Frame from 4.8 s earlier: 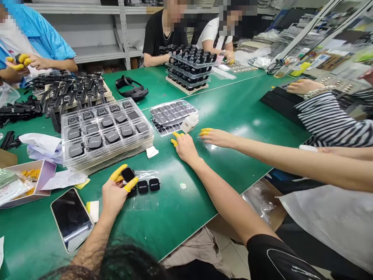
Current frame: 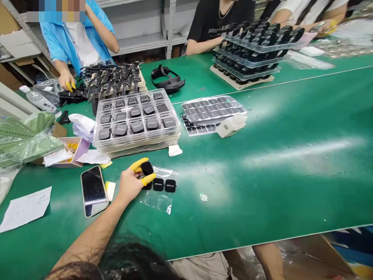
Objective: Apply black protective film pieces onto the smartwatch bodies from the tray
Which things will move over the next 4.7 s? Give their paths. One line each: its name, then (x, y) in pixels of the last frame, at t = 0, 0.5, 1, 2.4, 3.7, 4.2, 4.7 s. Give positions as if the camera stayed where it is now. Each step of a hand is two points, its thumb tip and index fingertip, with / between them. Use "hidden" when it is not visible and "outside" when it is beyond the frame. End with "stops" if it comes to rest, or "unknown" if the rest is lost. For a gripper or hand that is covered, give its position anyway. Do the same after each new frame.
black square smartwatch body: (147, 168) (148, 168) (148, 170) (153, 175) (155, 180) (159, 184) (149, 180)
clear sheet with black film pieces: (159, 189) (159, 189) (159, 189) (159, 189) (159, 189) (165, 190) (166, 193)
left hand: (156, 176)/(148, 160) (155, 176)/(149, 160) (156, 178)/(149, 160) (160, 184)/(156, 166) (161, 188)/(159, 174) (164, 191)/(163, 182) (156, 195)/(158, 174)

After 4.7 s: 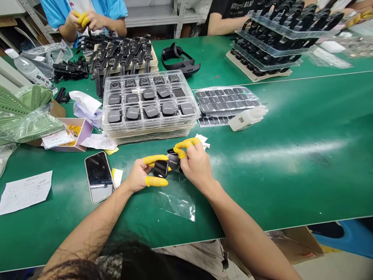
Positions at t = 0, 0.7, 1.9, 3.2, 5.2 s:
black square smartwatch body: (160, 169) (167, 169) (167, 170) (169, 170) (164, 166)
clear sheet with black film pieces: (177, 183) (170, 198) (167, 199) (166, 198) (169, 199)
left hand: (170, 184)/(169, 163) (172, 178)/(170, 160) (172, 178)/(172, 161) (172, 178)/(173, 161) (162, 160)/(168, 158)
right hand: (182, 151)/(176, 152) (167, 167)/(172, 162) stops

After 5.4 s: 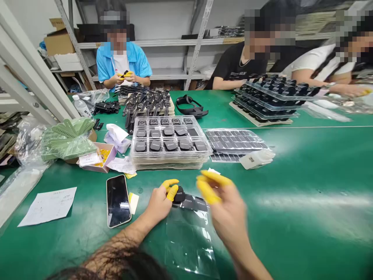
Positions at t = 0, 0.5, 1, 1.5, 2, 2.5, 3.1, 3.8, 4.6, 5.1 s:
black square smartwatch body: (178, 194) (205, 137) (195, 132) stops
black square smartwatch body: (188, 121) (188, 121) (188, 122) (190, 118) (177, 194) (176, 194) (177, 193) (184, 197) (176, 196) (175, 196)
left hand: (177, 187)/(179, 185) (183, 197)/(181, 188) (184, 200)/(187, 196) (183, 198)/(187, 195) (191, 205)/(177, 179) (185, 203)/(178, 187) (186, 202)/(176, 182) (188, 207)/(177, 182) (182, 205)/(180, 187) (183, 205)/(180, 189)
right hand: (185, 186)/(187, 178) (204, 137)/(203, 135) (187, 123)/(189, 123) (186, 122)/(188, 119) (177, 190)/(178, 185) (178, 191)/(178, 192) (180, 191)/(179, 190) (183, 193)/(179, 190) (188, 201)/(180, 202) (189, 195)/(187, 197)

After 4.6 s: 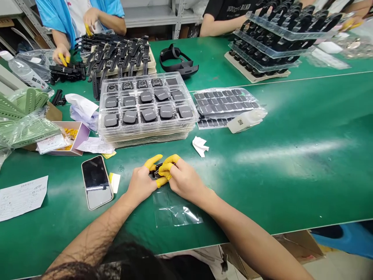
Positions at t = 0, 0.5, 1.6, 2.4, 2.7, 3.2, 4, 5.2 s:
clear sheet with black film pieces: (175, 205) (175, 205) (175, 205) (175, 205) (175, 205) (175, 184) (167, 203) (164, 208)
small white wiping cloth: (200, 145) (200, 145) (169, 173) (177, 158) (188, 151) (194, 149) stops
right hand: (171, 172)/(163, 175) (170, 168)/(168, 171) (163, 168)/(160, 171) (166, 159)/(166, 161) (183, 149)/(182, 147) (179, 158)/(179, 154) (163, 170)/(169, 165) (159, 168)/(166, 165)

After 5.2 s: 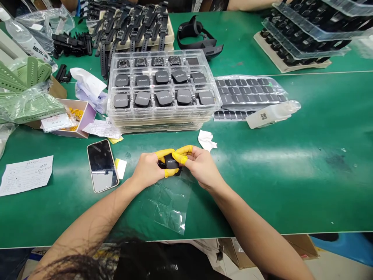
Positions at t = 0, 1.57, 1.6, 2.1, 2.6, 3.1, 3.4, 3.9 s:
black square smartwatch body: (170, 162) (193, 61) (193, 61) (193, 60) (193, 58) stops
black square smartwatch body: (174, 60) (174, 60) (174, 60) (174, 62) (181, 65) (165, 156) (167, 156) (167, 153)
left hand: (175, 171)/(175, 153) (170, 153)/(175, 155) (170, 153)/(175, 155) (169, 153)/(175, 154) (173, 156)/(172, 149) (176, 166)/(167, 141) (177, 165)/(169, 149) (176, 163)/(169, 146)
right hand: (169, 157)/(175, 155) (191, 56)/(193, 54) (190, 57)/(192, 53) (175, 63)/(178, 61) (183, 66)/(188, 72) (166, 157)/(167, 150) (165, 153)/(170, 156) (203, 156)/(199, 157)

